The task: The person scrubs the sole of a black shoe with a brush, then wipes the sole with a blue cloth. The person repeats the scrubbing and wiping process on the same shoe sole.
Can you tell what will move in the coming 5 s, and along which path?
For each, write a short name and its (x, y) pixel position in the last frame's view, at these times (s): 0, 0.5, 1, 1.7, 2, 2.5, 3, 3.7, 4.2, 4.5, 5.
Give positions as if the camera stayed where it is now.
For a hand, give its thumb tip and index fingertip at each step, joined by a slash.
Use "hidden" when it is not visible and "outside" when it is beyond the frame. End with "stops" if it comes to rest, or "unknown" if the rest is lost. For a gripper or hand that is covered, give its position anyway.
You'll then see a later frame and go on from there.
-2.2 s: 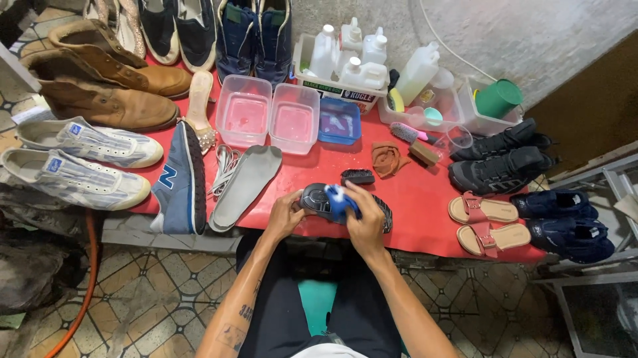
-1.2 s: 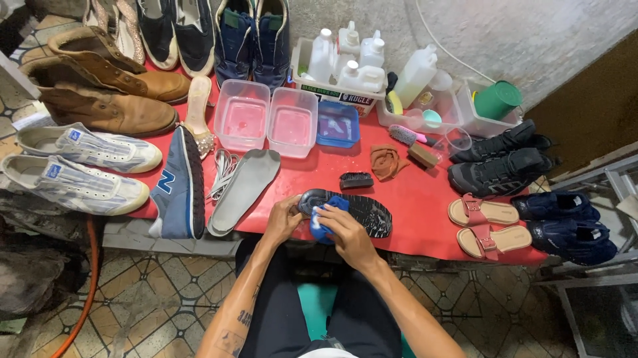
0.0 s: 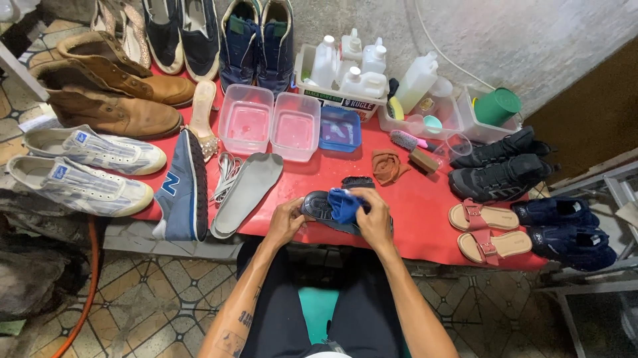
blue cloth: (343, 205) (338, 210) (340, 214) (326, 207) (343, 224) (323, 204) (319, 195) (335, 222) (378, 204) (333, 199) (303, 210)
right hand: (360, 207)/(347, 194) (341, 213)/(343, 211) (340, 212)/(345, 203) (342, 231)/(323, 212) (350, 232)/(346, 205) (336, 230)/(319, 203) (323, 202)/(316, 183) (349, 240)/(330, 228) (373, 204)/(379, 200) (339, 220)/(333, 193) (314, 229)/(297, 211)

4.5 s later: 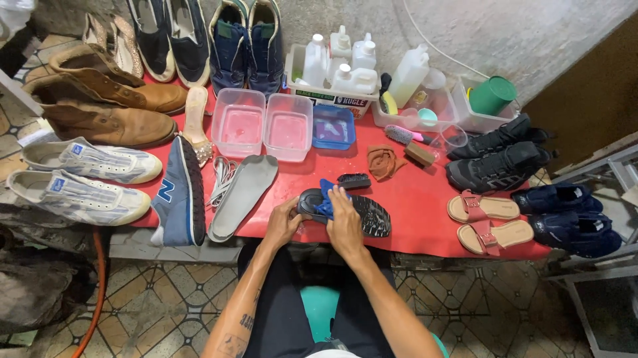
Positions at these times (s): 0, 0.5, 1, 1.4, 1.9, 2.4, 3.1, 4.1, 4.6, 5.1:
blue sneaker with black sole: (345, 211) (346, 212) (343, 212) (344, 213) (344, 211) (345, 211) (350, 215) (337, 213) (331, 210) (329, 213)
blue cloth: (327, 198) (297, 210) (375, 222) (426, 167) (377, 156) (383, 161) stops
black scrub brush: (354, 180) (354, 180) (354, 180) (354, 180) (354, 180) (352, 181) (350, 178) (361, 203) (356, 208) (340, 215)
left hand: (309, 217)/(306, 201) (300, 216)/(302, 211) (309, 219)/(310, 201) (307, 218)/(307, 199) (307, 218)/(307, 196) (317, 227)/(309, 192) (330, 230)/(325, 194) (330, 230)/(309, 189) (322, 226)/(312, 191) (316, 219)/(322, 182)
right hand: (335, 218)/(327, 192) (310, 229)/(292, 211) (377, 223)/(377, 214) (419, 168)/(424, 160) (373, 179)/(379, 154) (355, 193)/(356, 177) (353, 188)/(352, 171) (347, 207)/(358, 194) (343, 224)/(346, 201) (332, 234)/(330, 208)

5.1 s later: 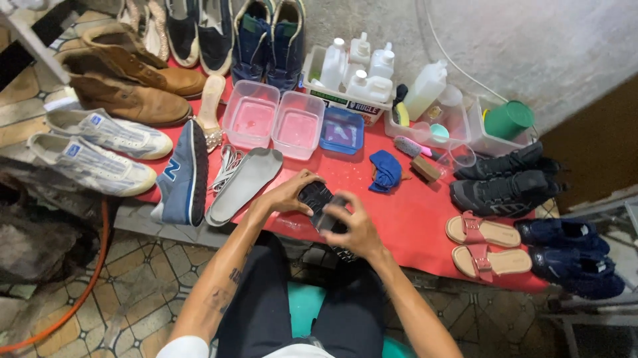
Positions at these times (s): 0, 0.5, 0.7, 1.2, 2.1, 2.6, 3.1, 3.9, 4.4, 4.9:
blue sneaker with black sole: (325, 214) (324, 215) (326, 218) (324, 215) (324, 211) (326, 211) (329, 210) (320, 209) (317, 202) (319, 208)
black scrub brush: (333, 216) (321, 226) (331, 215) (339, 209) (324, 225) (335, 221) (347, 205) (331, 199) (322, 211) (333, 198)
left hand: (311, 218)/(322, 183) (309, 216)/(325, 182) (310, 215)/(324, 181) (307, 205)/(322, 176) (313, 213)/(325, 178) (314, 211)/(325, 177) (314, 208)/(322, 174) (307, 204)/(313, 168) stops
right hand: (323, 234)/(325, 208) (313, 244)/(311, 219) (319, 229)/(323, 207) (325, 220)/(334, 199) (314, 241)/(312, 219) (323, 233)/(329, 210) (331, 217)/(342, 196) (321, 209)/(331, 187) (310, 223)/(317, 197) (319, 208)/(331, 189)

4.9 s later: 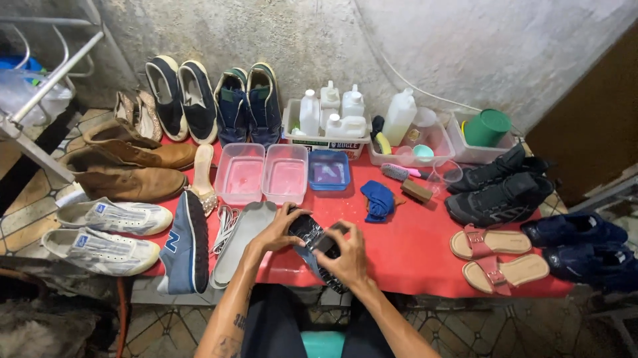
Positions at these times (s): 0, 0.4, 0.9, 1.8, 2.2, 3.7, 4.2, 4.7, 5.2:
black scrub brush: (328, 241) (320, 253) (318, 248) (320, 256) (330, 240) (306, 251) (311, 245) (320, 247) (331, 239)
right hand: (316, 253)/(325, 232) (309, 273)/(310, 248) (304, 262)/(307, 239) (310, 276)/(311, 251) (321, 251)/(330, 231) (299, 271)/(297, 244) (303, 258)/(306, 235) (310, 260)/(314, 237) (322, 254)/(331, 232)

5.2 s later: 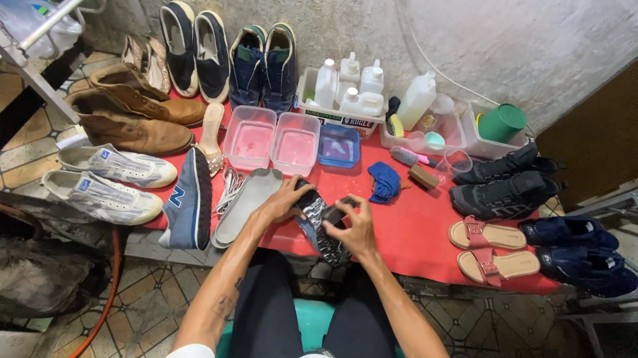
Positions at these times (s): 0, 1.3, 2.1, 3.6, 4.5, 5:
black scrub brush: (337, 212) (331, 211) (332, 200) (316, 223) (336, 206) (331, 213)
right hand: (326, 225)/(337, 205) (319, 225)/(329, 202) (320, 210)/(332, 192) (306, 239)/(311, 214) (323, 218)/(335, 198) (322, 225)/(331, 203)

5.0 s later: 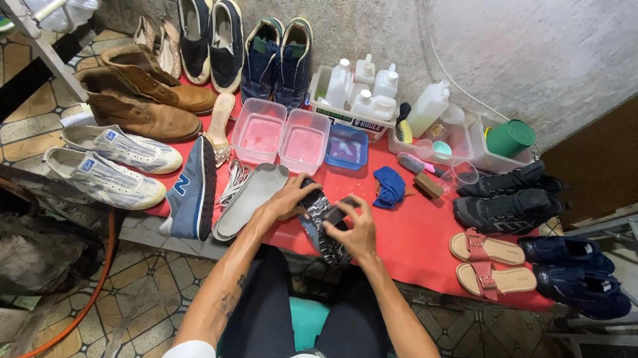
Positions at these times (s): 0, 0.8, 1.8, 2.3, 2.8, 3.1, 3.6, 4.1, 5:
black scrub brush: (337, 214) (337, 219) (342, 207) (345, 209) (332, 227) (324, 224) (333, 215) (338, 202) (318, 221)
right hand: (326, 226)/(337, 204) (324, 227)/(335, 210) (330, 220)/(342, 200) (334, 220)/(344, 201) (320, 241)/(327, 216) (310, 234)/(321, 213) (319, 225)/(330, 206) (325, 214)/(338, 195) (307, 235)/(313, 211)

